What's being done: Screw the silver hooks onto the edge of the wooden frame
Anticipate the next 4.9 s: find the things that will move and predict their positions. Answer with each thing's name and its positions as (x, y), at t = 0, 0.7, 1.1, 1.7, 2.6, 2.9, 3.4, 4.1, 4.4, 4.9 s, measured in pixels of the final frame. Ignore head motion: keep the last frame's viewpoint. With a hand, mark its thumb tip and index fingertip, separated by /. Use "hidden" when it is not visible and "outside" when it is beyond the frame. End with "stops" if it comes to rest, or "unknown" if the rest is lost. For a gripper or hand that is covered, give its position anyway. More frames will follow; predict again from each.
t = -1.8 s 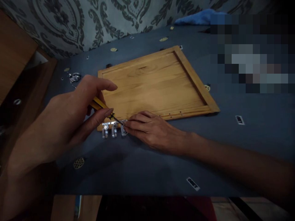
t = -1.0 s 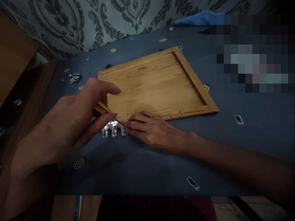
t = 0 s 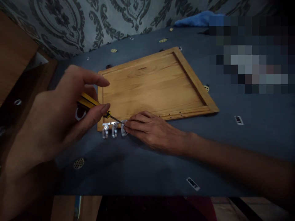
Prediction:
yellow and black screwdriver: (94, 105) (102, 108) (103, 109) (104, 111) (126, 123) (118, 121) (108, 118) (116, 121) (119, 123) (119, 122)
left hand: (110, 109)/(107, 82) (115, 113)/(117, 90) (117, 115)/(125, 98) (116, 116)/(126, 99) (123, 89)/(138, 94) (125, 98)/(142, 97) (89, 74)/(94, 72) (102, 81)/(112, 82) (111, 86)/(120, 81) (114, 75)/(124, 78)

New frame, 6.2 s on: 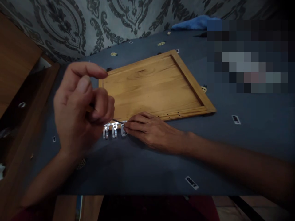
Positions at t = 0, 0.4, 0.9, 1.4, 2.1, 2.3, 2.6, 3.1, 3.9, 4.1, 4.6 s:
yellow and black screwdriver: (115, 120) (116, 122) (119, 123) (124, 124) (120, 122) (119, 121) (118, 120) (120, 120) (123, 121) stops
left hand: (92, 73)/(109, 81) (96, 72)/(111, 81) (111, 89)/(118, 83) (125, 94)/(137, 80) (130, 77)/(143, 87) (124, 76)/(138, 88) (95, 65)/(117, 78) (107, 72)/(123, 82) (125, 84)/(132, 85) (128, 89)/(134, 87) (124, 92)/(136, 86)

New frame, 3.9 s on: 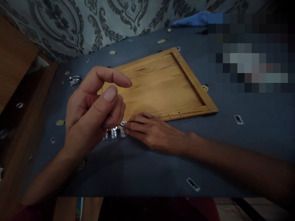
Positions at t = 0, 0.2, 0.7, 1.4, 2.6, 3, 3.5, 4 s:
yellow and black screwdriver: (122, 125) (122, 126) (122, 126) (127, 123) (120, 125) (113, 127) (113, 124) (120, 125)
left hand: (124, 85)/(132, 85) (128, 89)/(133, 88) (122, 92)/(135, 86) (106, 73)/(117, 83) (111, 76)/(124, 88) (118, 73)/(124, 88) (105, 62)/(119, 81) (106, 71)/(121, 89)

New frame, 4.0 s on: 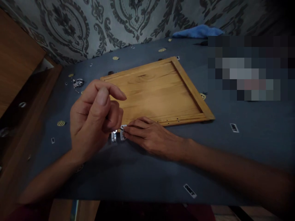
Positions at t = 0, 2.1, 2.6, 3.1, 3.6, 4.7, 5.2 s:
yellow and black screwdriver: (121, 129) (123, 130) (120, 129) (117, 128) (114, 127) (119, 128) (122, 131)
left hand: (111, 80)/(124, 97) (114, 94)/(128, 109) (117, 91)/(134, 106) (124, 97)/(140, 106) (88, 69)/(108, 87) (122, 92)/(132, 105) (124, 98)/(130, 100)

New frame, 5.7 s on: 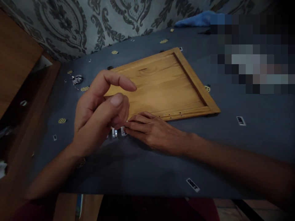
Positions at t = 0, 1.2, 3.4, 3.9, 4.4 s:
yellow and black screwdriver: hidden hidden hidden (104, 115) (99, 108)
left hand: (128, 90)/(136, 90) (130, 94)/(142, 97) unknown

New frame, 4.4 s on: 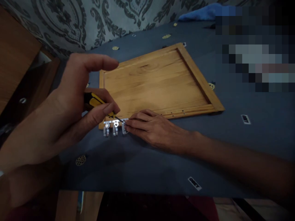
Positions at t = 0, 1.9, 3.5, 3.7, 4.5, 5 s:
yellow and black screwdriver: (100, 104) (106, 106) hidden (104, 107) (108, 112) (109, 110)
left hand: (111, 114)/(125, 65) (137, 95)/(153, 103) unknown

